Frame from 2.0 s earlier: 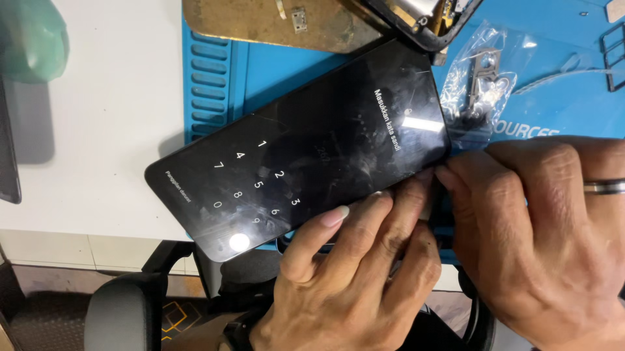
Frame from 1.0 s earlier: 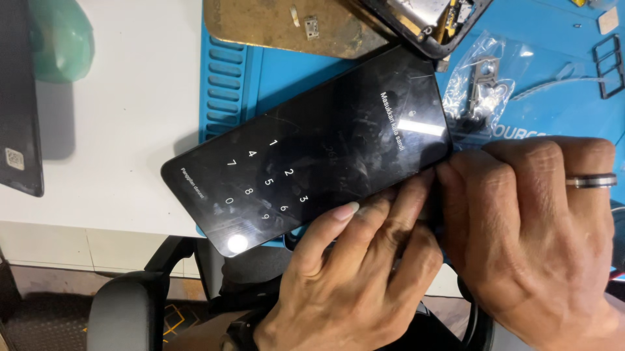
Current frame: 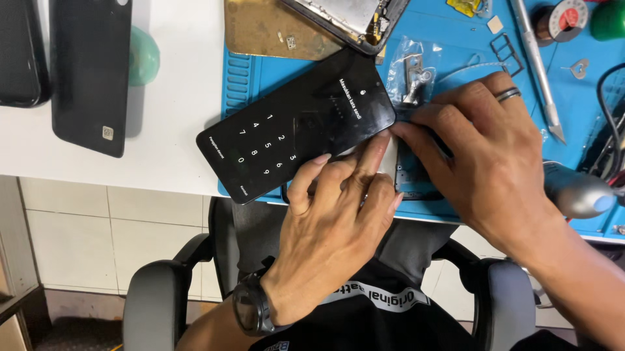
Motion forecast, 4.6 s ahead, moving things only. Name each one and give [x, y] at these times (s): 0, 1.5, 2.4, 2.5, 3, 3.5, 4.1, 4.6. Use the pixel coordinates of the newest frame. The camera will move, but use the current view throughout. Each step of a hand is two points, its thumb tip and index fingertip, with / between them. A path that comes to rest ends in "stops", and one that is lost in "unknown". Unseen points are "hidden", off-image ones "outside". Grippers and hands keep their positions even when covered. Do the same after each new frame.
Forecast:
black smartphone with lit screen: [297, 125] [297, 125] [326, 105] [307, 115] [485, 253] [553, 243] [480, 222] [418, 197]
blue phone housing frame: [389, 166] [389, 166] [389, 166] [389, 166] [395, 165] [369, 162] [391, 194] [402, 189]
left hand: [400, 192]/[379, 198] [398, 199]/[374, 205] [319, 181]/[295, 84] [314, 208]/[264, 90] [394, 234]/[402, 198] [331, 163]/[329, 175] [374, 264]/[362, 253] [369, 238]/[377, 227]
right hand: [399, 127]/[422, 124] [410, 163]/[402, 134] [493, 258]/[469, 232] [464, 276]/[449, 247] [523, 322]/[502, 277] [611, 327]/[543, 218] [479, 295]/[496, 232] [397, 246]/[423, 209]

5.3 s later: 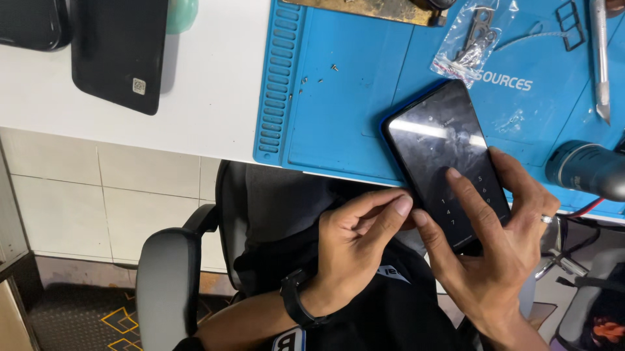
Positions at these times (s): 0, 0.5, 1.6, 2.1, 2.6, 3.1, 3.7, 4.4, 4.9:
black smartphone with lit screen: [447, 166] [446, 166] [445, 165] [449, 162] [452, 167] [447, 161] [444, 229] outside outside
blue phone housing frame: [437, 166] [437, 165] [437, 166] [441, 162] [446, 162] [442, 156] [431, 215] outside outside
left hand: [407, 212]/[413, 202] [412, 211]/[411, 200] [410, 209]/[414, 203] [383, 195]/[385, 189] [356, 139]/[374, 114] [377, 143]/[383, 120] [406, 274]/[415, 224] outside outside
right hand: [418, 212]/[452, 179] [419, 212]/[452, 179] [415, 210]/[447, 178] [423, 215]/[447, 177] [425, 216]/[449, 176] [420, 207]/[440, 165] [407, 300]/[449, 240] outside outside/[370, 348]

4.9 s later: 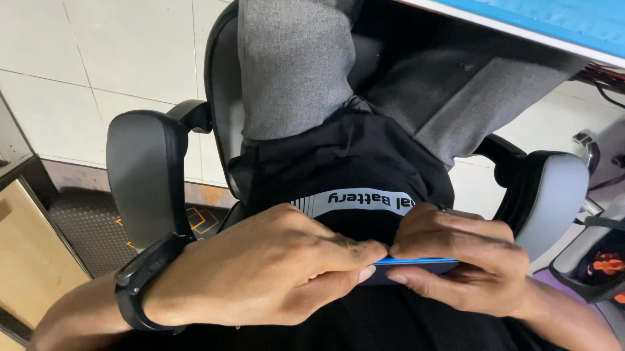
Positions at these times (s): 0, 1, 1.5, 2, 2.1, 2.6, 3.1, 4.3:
black smartphone with lit screen: [393, 273] [386, 268] [385, 267] [388, 264] [389, 266] [385, 266] [379, 261] [367, 264]
blue phone housing frame: [393, 261] [386, 255] [385, 253] [388, 250] [389, 250] [385, 249] [382, 247] [385, 243]
left hand: [366, 281]/[387, 263] [375, 270]/[399, 260] [377, 268]/[400, 260] [368, 263]/[397, 246] [370, 263]/[397, 248] [367, 264]/[397, 250] [368, 262]/[394, 248] [365, 246]/[299, 262]
right hand: [395, 287]/[394, 253] [396, 279]/[404, 253] [396, 278]/[401, 258] [418, 274]/[416, 256] [414, 273]/[415, 250] [416, 272]/[412, 251] [454, 268]/[449, 244] [413, 268]/[408, 243]

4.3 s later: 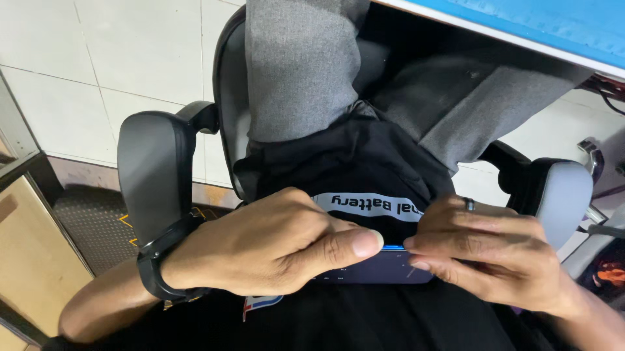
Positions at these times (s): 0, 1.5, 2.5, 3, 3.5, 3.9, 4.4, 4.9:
black smartphone with lit screen: [371, 268] [406, 216] [384, 229] [357, 226] [351, 231] [358, 233] [357, 233] [356, 219]
blue phone housing frame: [389, 248] [400, 184] [386, 198] [352, 216] [349, 225] [355, 227] [354, 225] [357, 196]
left hand: [370, 251]/[305, 265] [367, 223]/[379, 197] [382, 225]/[404, 183] [357, 228]/[373, 193] [363, 240]/[371, 200] [353, 238]/[362, 205] [354, 240]/[370, 209] [377, 234]/[402, 164]
right hand: [416, 273]/[412, 248] [498, 250]/[503, 154] [415, 241]/[414, 214] [364, 241]/[374, 224] [370, 249]/[379, 236] [370, 252]/[375, 228] [365, 257]/[380, 226] [384, 236]/[396, 218]

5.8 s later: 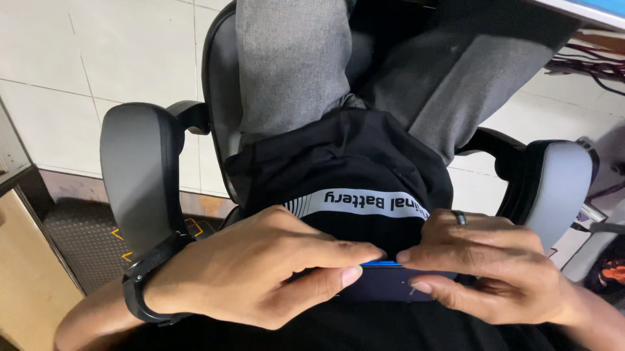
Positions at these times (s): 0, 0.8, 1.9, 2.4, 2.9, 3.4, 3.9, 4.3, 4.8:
black smartphone with lit screen: [376, 283] [383, 277] [385, 275] [488, 213] [504, 209] [505, 209] [512, 210] stops
blue phone housing frame: [377, 263] [386, 256] [389, 253] [457, 182] [470, 178] [465, 176] [471, 174] stops
left hand: [349, 278]/[384, 262] [362, 265]/[397, 252] [367, 257]/[328, 281] [428, 190]/[467, 261] [438, 198]/[505, 236] [429, 207]/[505, 225] [442, 202]/[510, 224] [441, 201]/[517, 219] [443, 197]/[514, 219]
right hand: [415, 290]/[406, 258] [425, 290]/[416, 245] [421, 285]/[401, 251] outside/[546, 115] outside/[559, 122] outside/[566, 105] outside/[572, 109] outside/[580, 97] outside/[581, 92]

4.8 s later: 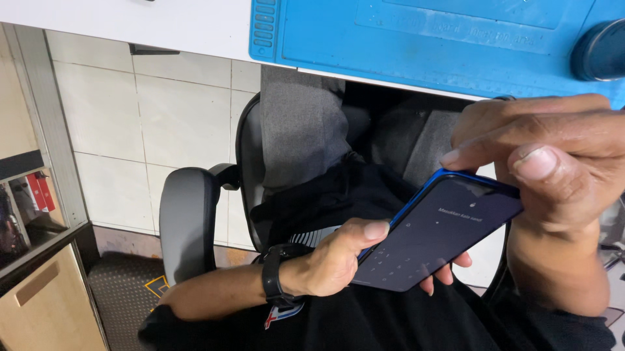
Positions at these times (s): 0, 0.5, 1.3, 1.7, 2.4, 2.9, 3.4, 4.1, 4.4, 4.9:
black smartphone with lit screen: [435, 232] [433, 233] [434, 232] [441, 221] [443, 222] [441, 220] [441, 220] [435, 218] stops
blue phone housing frame: [403, 209] [406, 210] [404, 207] [404, 195] [404, 193] [399, 195] [399, 196] [395, 198] [394, 193] [396, 192]
left hand: [389, 227]/[461, 247] [396, 222]/[461, 247] [394, 217]/[468, 239] [397, 204]/[478, 222] [390, 221]/[478, 223] [388, 216]/[478, 220] [389, 218]/[477, 222] [377, 200]/[473, 214] [390, 201]/[473, 218] [391, 200]/[475, 216]
right hand: [522, 159]/[457, 156] [514, 161]/[455, 161] [521, 160]/[458, 159] [541, 177]/[475, 139] [537, 164]/[479, 130] [530, 163]/[477, 128] [530, 166]/[479, 131] [522, 162]/[473, 133] stops

